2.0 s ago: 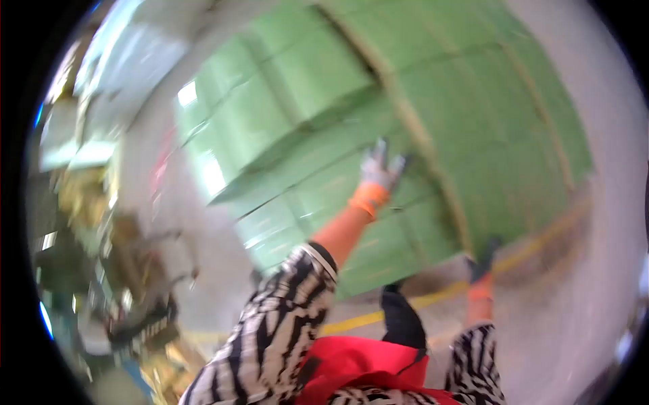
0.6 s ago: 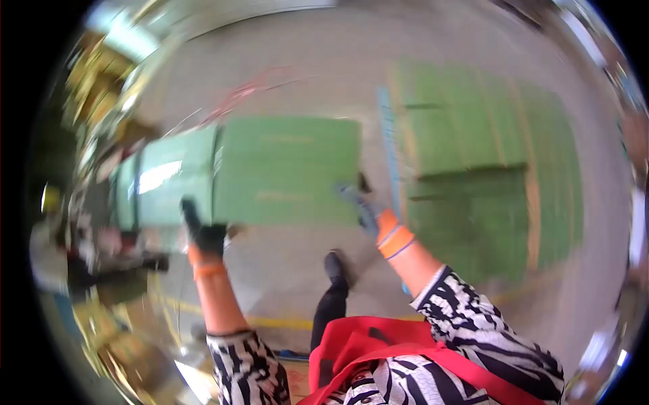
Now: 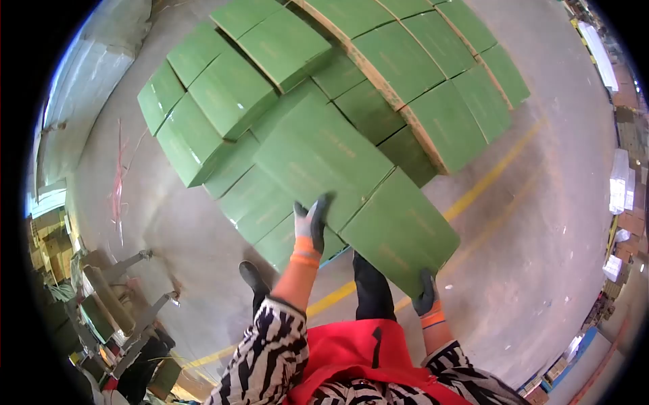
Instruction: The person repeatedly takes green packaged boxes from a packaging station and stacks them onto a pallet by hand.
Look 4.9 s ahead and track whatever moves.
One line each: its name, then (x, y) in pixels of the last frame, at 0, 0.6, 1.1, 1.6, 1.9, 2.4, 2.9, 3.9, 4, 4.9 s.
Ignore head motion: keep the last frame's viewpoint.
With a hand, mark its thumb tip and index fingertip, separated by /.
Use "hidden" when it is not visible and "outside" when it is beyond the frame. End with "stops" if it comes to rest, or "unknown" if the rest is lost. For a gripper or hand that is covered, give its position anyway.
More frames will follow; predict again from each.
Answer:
green cardboard box: (322, 162) (345, 102) (298, 154) (338, 201) (346, 197) (338, 108) (339, 95) (350, 95) stops
green cardboard box: (401, 231) (424, 133) (379, 95) (379, 95) (379, 95) (390, 176) (390, 166) (391, 171) (397, 166) (405, 165)
left hand: (316, 202)/(308, 191) (339, 131)/(329, 124) (296, 233)/(243, 202) (311, 287)/(264, 238) (320, 269)/(293, 230) (322, 139)/(327, 136) (318, 113)/(323, 112) (352, 145)/(336, 161) (371, 150)/(347, 171) (367, 159)/(353, 175)
right hand: (414, 279)/(417, 265) (407, 216)/(405, 206) (409, 198)/(399, 204) (363, 132)/(328, 135) (424, 132)/(389, 126) (404, 206)/(405, 201) (419, 199)/(423, 194) (458, 176)/(456, 175) (489, 156)/(484, 157) (511, 98)/(528, 98)

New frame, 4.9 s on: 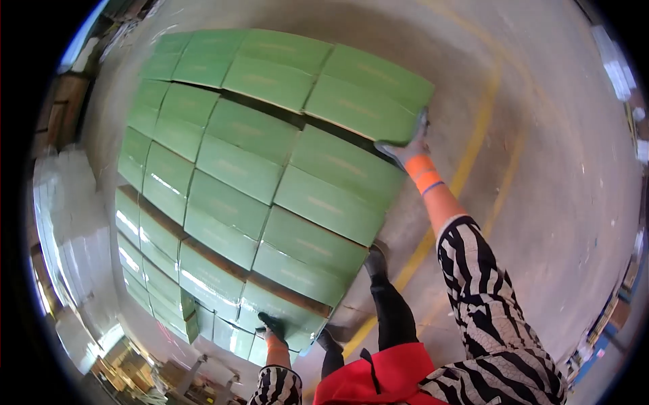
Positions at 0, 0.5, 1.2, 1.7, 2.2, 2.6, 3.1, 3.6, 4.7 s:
green cardboard box: hidden hidden outside outside outside (220, 349) (216, 321) stops
green cardboard box: hidden hidden outside (178, 399) outside (288, 366) (275, 345) (282, 346) (282, 346)
left hand: (260, 314)/(265, 319) (273, 312)/(278, 310) outside outside outside (227, 365)/(231, 353) (220, 340)/(222, 330) outside outside
right hand: (383, 144)/(424, 110) (398, 155)/(412, 124) outside/(189, 401) outside/(177, 401) outside (318, 388)/(318, 377) (297, 364)/(300, 353) (273, 378)/(274, 372) outside

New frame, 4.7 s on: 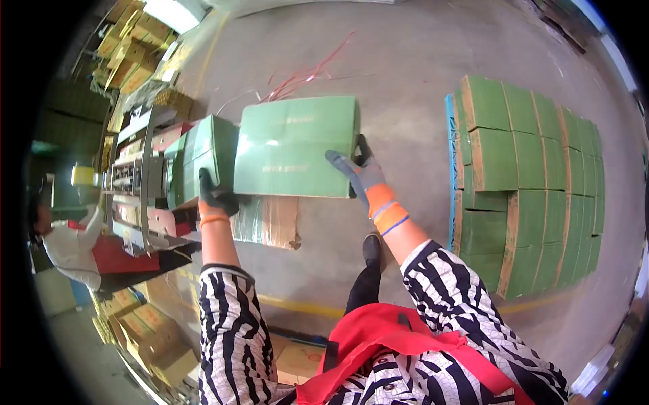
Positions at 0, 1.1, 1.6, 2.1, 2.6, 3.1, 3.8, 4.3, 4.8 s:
green cardboard box: (203, 160) (486, 212) (495, 208) (493, 201) stops
green cardboard box: (296, 147) (479, 275) (483, 268) (470, 262) hidden hidden hidden hidden hidden
green cardboard box: hidden hidden hidden hidden (295, 182) (273, 245) (236, 246) (199, 244) (232, 282)
green cardboard box: hidden hidden hidden hidden (188, 180) (188, 180) (276, 164) (201, 102) (260, 104)
green cardboard box: hidden hidden hidden hidden hidden hidden (115, 180) (115, 180) (145, 191)
left hand: (200, 171)/(221, 167) (483, 238)/(481, 234) (496, 245)/(481, 242) (480, 233)/(470, 235) (341, 270)/(318, 261) (291, 296)/(306, 281) (261, 274)/(264, 273) (218, 284)/(228, 277) (256, 315)/(268, 310)
right hand: (329, 155)/(352, 135) (484, 303)/(485, 299) (504, 304)/(501, 296) (511, 302)/(509, 299) (440, 222)/(445, 199) (311, 141)/(311, 132) (303, 147)/(303, 128) (212, 75)/(222, 76) (286, 77)/(289, 70)

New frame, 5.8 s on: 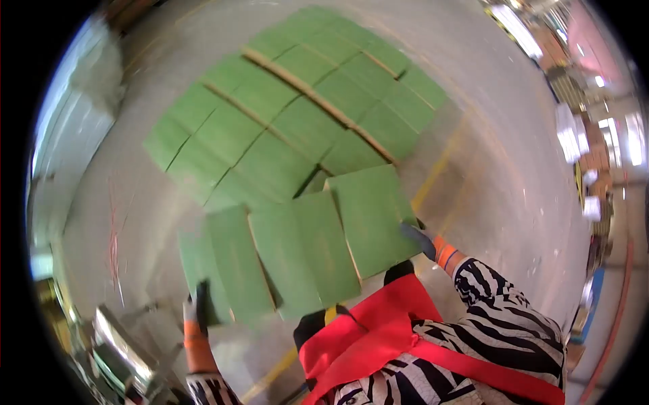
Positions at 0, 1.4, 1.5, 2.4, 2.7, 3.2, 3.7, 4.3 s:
green cardboard box: (225, 265) (366, 41) (365, 26) hidden hidden hidden hidden hidden
green cardboard box: (373, 218) (429, 94) (428, 90) hidden hidden hidden hidden hidden
green cardboard box: (302, 253) (418, 54) (410, 45) hidden hidden hidden hidden hidden
green cardboard box: hidden hidden hidden (146, 342) (158, 364) (180, 373) (178, 398) (201, 390)
green cardboard box: hidden hidden hidden (105, 383) (105, 383) (112, 350) (77, 291) (117, 278)
green cardboard box: hidden hidden hidden (106, 389) (106, 389) (106, 389) (106, 389) (131, 348)
left hand: (199, 285)/(203, 282) (360, 33)/(358, 25) (377, 38)/(377, 27) (163, 360)/(150, 351) outside/(161, 402) (177, 401)/(174, 387) outside outside/(185, 404)
right hand: (406, 230)/(400, 221) (442, 102)/(442, 102) (447, 102)/(447, 102) (139, 327)/(140, 319) (150, 356)/(145, 333) (108, 329)/(103, 315) (68, 271)/(72, 266) (116, 250)/(125, 244)

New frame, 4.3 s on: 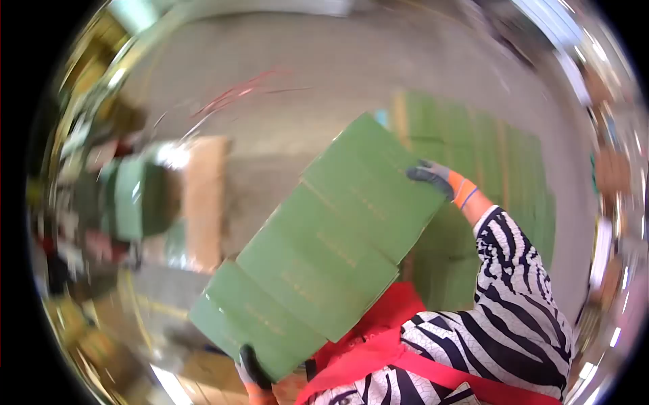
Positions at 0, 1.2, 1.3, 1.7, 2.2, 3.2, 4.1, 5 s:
green cardboard box: hidden (506, 152) (506, 152) (505, 151) (505, 148) (532, 176) (505, 152) (531, 172)
green cardboard box: hidden (512, 221) (512, 221) (512, 221) (511, 221) (516, 221) (529, 218) (550, 266)
green cardboard box: hidden (510, 189) (510, 189) (511, 188) (511, 186) (521, 193) (521, 193) (527, 192)
green cardboard box: (253, 322) (482, 146) (476, 140) (491, 152) stops
green cardboard box: (375, 184) (499, 221) stops
green cardboard box: (316, 261) (491, 188) (488, 185) (501, 189) stops
left hand: (242, 349)/(243, 336) (483, 128)/(477, 127) (475, 125)/(474, 123) (509, 140)/(508, 130) (506, 143)/(507, 138) (525, 182)/(531, 176) (503, 140)/(503, 133) (502, 181)/(506, 173)
right hand: (410, 171)/(402, 170) (495, 236)/(492, 238) (495, 236)/(492, 238) (517, 231)/(519, 237) (515, 232)/(516, 236) (513, 236)/(512, 241) (515, 232)/(514, 236) (502, 250)/(501, 251)

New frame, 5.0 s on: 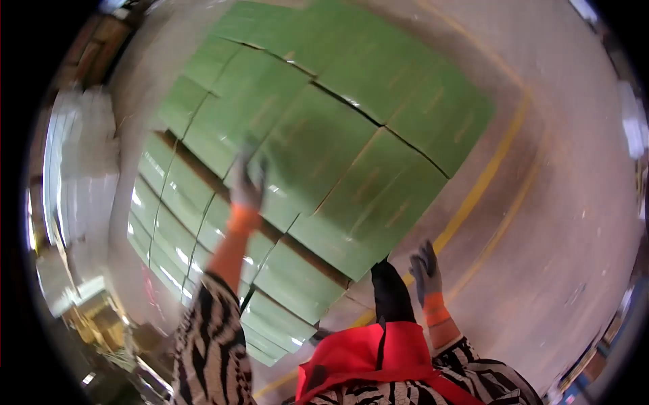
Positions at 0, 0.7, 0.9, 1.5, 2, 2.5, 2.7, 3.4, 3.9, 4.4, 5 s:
green cardboard box: hidden outside outside (166, 404) outside outside outside outside outside outside outside
green cardboard box: hidden hidden outside outside outside outside outside outside outside (143, 403) outside
left hand: (261, 172)/(247, 153) outside outside (173, 400)/(173, 389) outside outside outside outside outside outside outside/(168, 402)
right hand: (417, 262)/(430, 246) (407, 382)/(406, 376) outside/(308, 401) outside (225, 401)/(233, 399) (149, 370)/(146, 354) (155, 400)/(147, 382) outside/(153, 396) (131, 391)/(129, 380) (139, 390)/(134, 377) outside/(179, 397)

